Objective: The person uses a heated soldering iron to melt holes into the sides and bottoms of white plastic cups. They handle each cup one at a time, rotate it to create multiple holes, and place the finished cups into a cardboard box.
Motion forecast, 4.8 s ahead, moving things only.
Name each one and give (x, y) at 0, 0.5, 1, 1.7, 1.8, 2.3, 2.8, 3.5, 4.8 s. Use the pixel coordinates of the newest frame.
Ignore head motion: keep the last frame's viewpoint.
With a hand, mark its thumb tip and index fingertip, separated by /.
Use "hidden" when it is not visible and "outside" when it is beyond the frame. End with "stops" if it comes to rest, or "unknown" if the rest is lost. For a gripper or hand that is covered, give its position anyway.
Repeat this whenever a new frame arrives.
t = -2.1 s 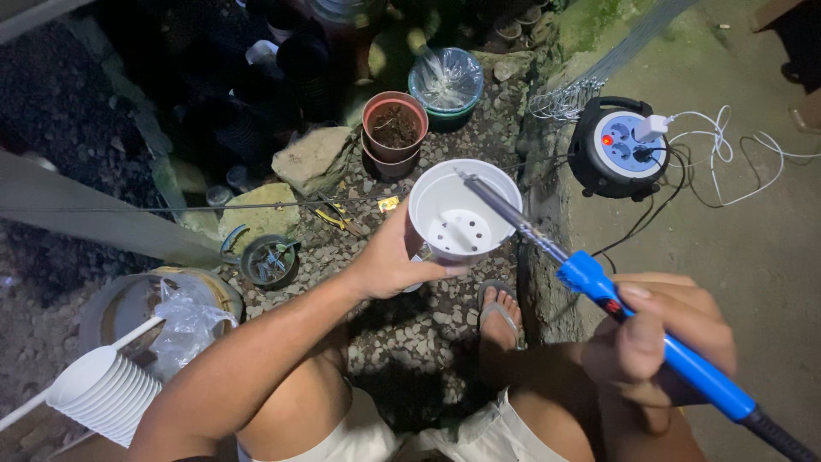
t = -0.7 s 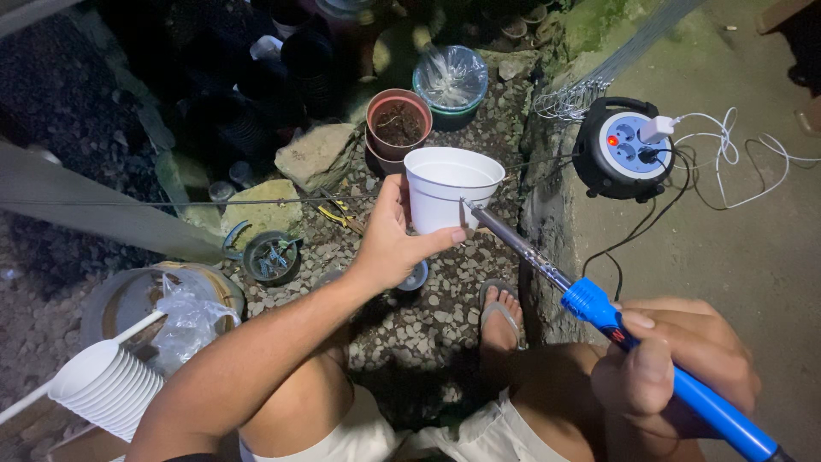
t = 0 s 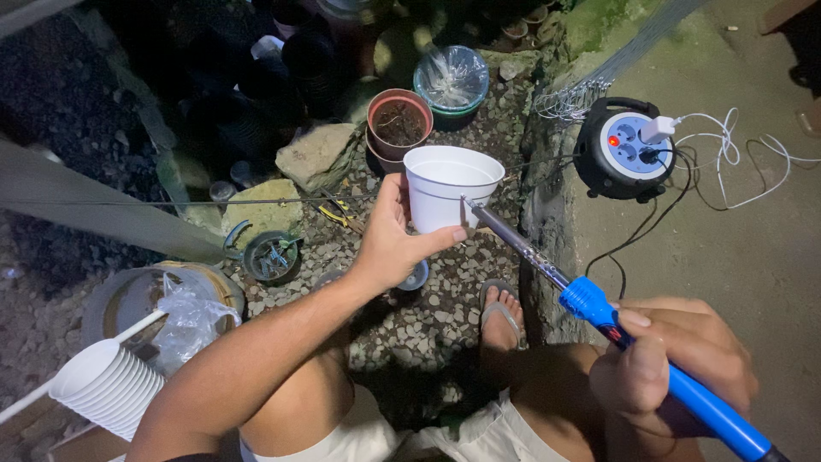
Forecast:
blue soldering iron: (591, 304) (591, 303) (589, 300) (629, 258) (633, 251) (696, 201) (679, 185) (650, 198) (633, 204)
white plastic cup: (452, 187) (452, 187) (453, 187) (449, 198) (449, 202) (436, 188) (420, 197) (439, 220) (476, 240)
left hand: (458, 234)/(429, 181) (459, 235)/(429, 182) (460, 235)/(427, 180) (455, 227)/(442, 184) (464, 236)/(445, 188) (450, 221)/(423, 176) (424, 238)/(406, 177) (436, 257)/(443, 202) (442, 298)/(454, 212)
right hand: (642, 338)/(646, 331) (638, 341)/(642, 328) (631, 333)/(636, 324) (693, 288)/(683, 283) (696, 275)/(688, 268) (744, 232)/(734, 227) (715, 204)/(707, 207) (698, 218)/(687, 211) (705, 231)/(675, 223)

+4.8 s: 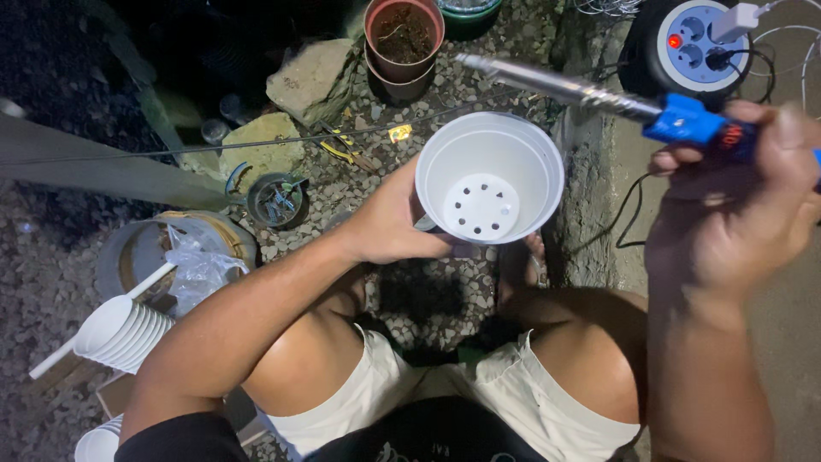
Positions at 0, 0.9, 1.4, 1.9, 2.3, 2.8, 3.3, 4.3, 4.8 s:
blue soldering iron: (690, 126) (688, 255) (687, 337) (670, 319) (668, 317) (664, 312) (660, 309) (659, 303) (710, 207)
white plastic cup: (489, 180) (471, 163) (457, 144) (460, 143) (460, 143) (459, 141) stops
left hand: (449, 247)/(463, 148) (445, 231)/(441, 129) (459, 209)/(431, 121) (463, 210)/(433, 121) (464, 211)/(432, 121) (465, 208)/(430, 117) (467, 207)/(429, 115) (462, 200)/(428, 117) (449, 210)/(429, 113)

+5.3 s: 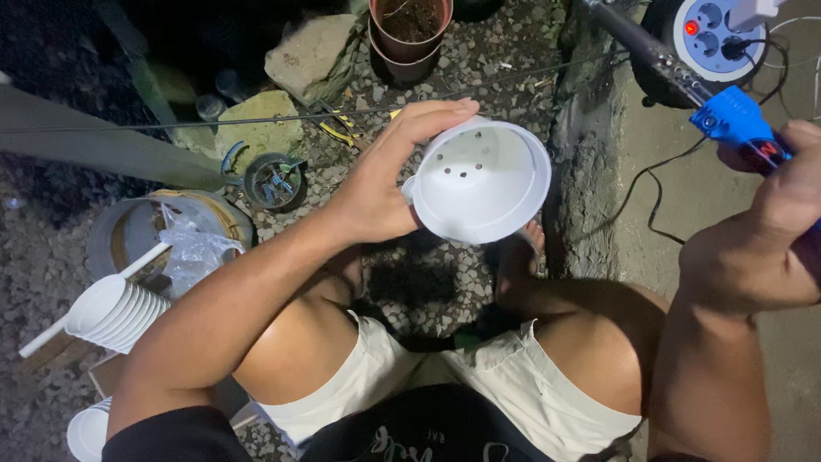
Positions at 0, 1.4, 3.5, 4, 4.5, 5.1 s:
blue soldering iron: (735, 121) (700, 97) hidden (418, 127) (406, 124) outside
white plastic cup: (481, 181) (464, 125) (67, 427) (90, 414) stops
left hand: (466, 208)/(459, 120) (453, 209)/(432, 89) (114, 407)/(54, 435) (124, 418)/(85, 420) (16, 317)/outside (448, 174)/(439, 99)
right hand: (794, 190)/(768, 155) (753, 139)/(731, 118) unknown

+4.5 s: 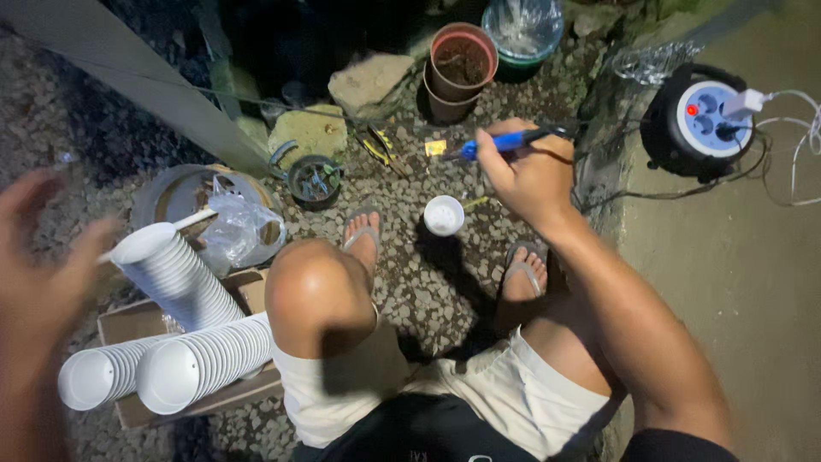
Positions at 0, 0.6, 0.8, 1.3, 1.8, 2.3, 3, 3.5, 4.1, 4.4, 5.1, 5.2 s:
blue soldering iron: (477, 149) outside outside outside outside outside outside outside outside outside outside outside
left hand: (104, 247)/(60, 216) (502, 196)/(508, 134) (481, 220)/(493, 161) (486, 209)/(497, 133) (481, 213)/(495, 139) (482, 218)/(501, 145) (481, 221)/(500, 147) (484, 226)/(501, 155) (487, 227)/(501, 157) (485, 229)/(501, 160) (485, 234)/(501, 166) (486, 235)/(502, 167)
right hand: (482, 139)/(491, 142) outside outside outside outside outside outside outside outside outside outside outside

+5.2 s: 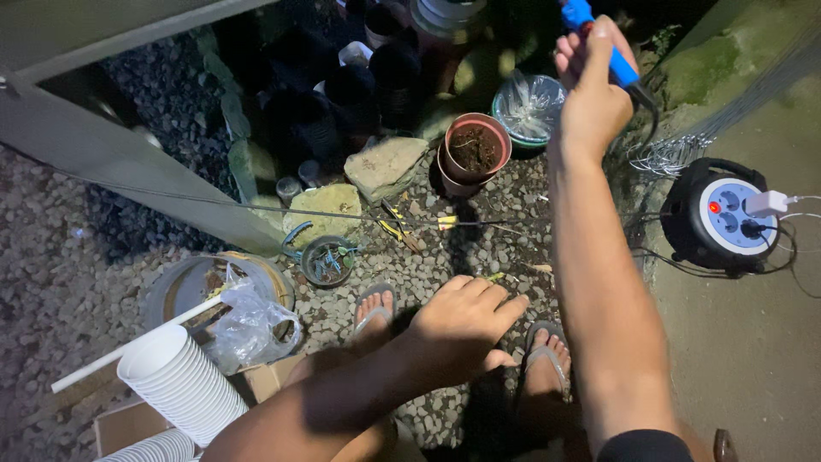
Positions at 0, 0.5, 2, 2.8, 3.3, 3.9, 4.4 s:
blue soldering iron: (579, 15) (628, 32) outside (748, 179) (703, 192) (750, 210) (785, 408)
white plastic cup: hidden hidden (457, 300) (472, 289) (593, 281) (567, 263) (536, 254)
left hand: (508, 372)/(525, 302) (506, 361)/(520, 291) (443, 280)/(441, 285) (452, 274)/(452, 268) (559, 277)/(563, 261) (568, 309)/(543, 226) (541, 288)/(523, 218)
right hand: (610, 26)/(604, 16) (662, 49)/(651, 33) outside/(820, 175) (816, 192)/(780, 180) (745, 210)/(730, 198) (810, 235)/(790, 225) (820, 418)/(818, 402)

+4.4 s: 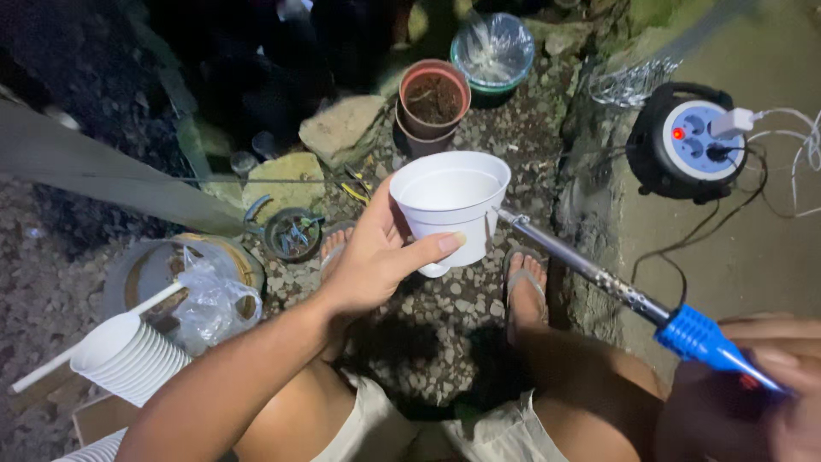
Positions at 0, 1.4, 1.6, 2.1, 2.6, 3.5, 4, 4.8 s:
blue soldering iron: (697, 339) (676, 356) (671, 353) (662, 344) (657, 339) (712, 305) (711, 260) (709, 236)
white plastic cup: (449, 208) (461, 206) (460, 207) (458, 205) (454, 207) (447, 211) (444, 207) (487, 214)
right hand: (727, 345)/(729, 329) (699, 369)/(712, 368) (699, 369)/(712, 368) (699, 366)/(713, 371) (699, 363)/(712, 370) (795, 346)/(761, 327) (800, 306)/(763, 285) (787, 284)/(763, 264)

